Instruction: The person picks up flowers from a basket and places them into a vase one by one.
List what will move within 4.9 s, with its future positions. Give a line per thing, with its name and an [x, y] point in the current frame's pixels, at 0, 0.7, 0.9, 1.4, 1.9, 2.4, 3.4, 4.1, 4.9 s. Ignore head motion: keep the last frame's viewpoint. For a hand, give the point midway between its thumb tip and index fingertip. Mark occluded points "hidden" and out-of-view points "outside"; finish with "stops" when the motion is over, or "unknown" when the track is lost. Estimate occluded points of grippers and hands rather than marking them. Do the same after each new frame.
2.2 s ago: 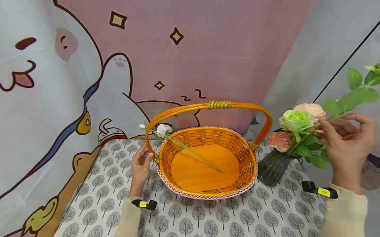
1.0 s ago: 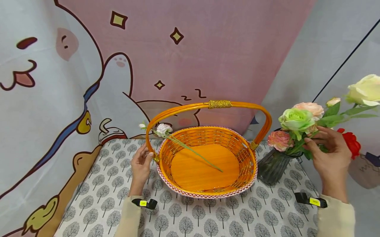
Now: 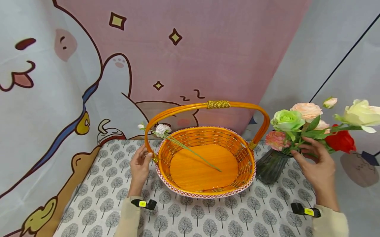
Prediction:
pale yellow rose with leafy stem: [352, 121] [357, 133] stops
right hand: [303, 144] [306, 148] [306, 152] [283, 154] [256, 151] [234, 149] [210, 144] [200, 146] [196, 154]

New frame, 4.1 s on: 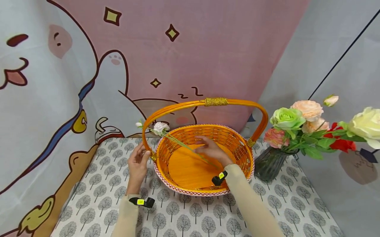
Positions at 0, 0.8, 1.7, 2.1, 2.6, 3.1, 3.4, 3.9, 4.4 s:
pinkish-white flower with bud and long stem: [170, 137] [172, 139] [174, 136] [175, 134] [177, 127] [182, 123] [187, 122] [198, 126] [209, 138]
right hand: [198, 144] [194, 152] [195, 154] [196, 151] [199, 146] [207, 142] [214, 139] [227, 145] [246, 157]

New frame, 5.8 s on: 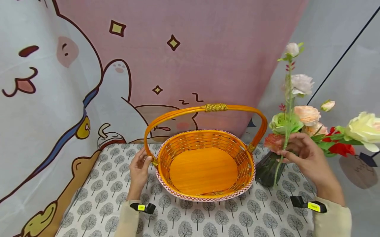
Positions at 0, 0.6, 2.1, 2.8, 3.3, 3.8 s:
pinkish-white flower with bud and long stem: [291, 102] [312, 83] [312, 80] [326, 97] [336, 111] [333, 116]
right hand: [289, 147] [298, 125] [306, 116] [303, 130] [308, 139] [307, 142]

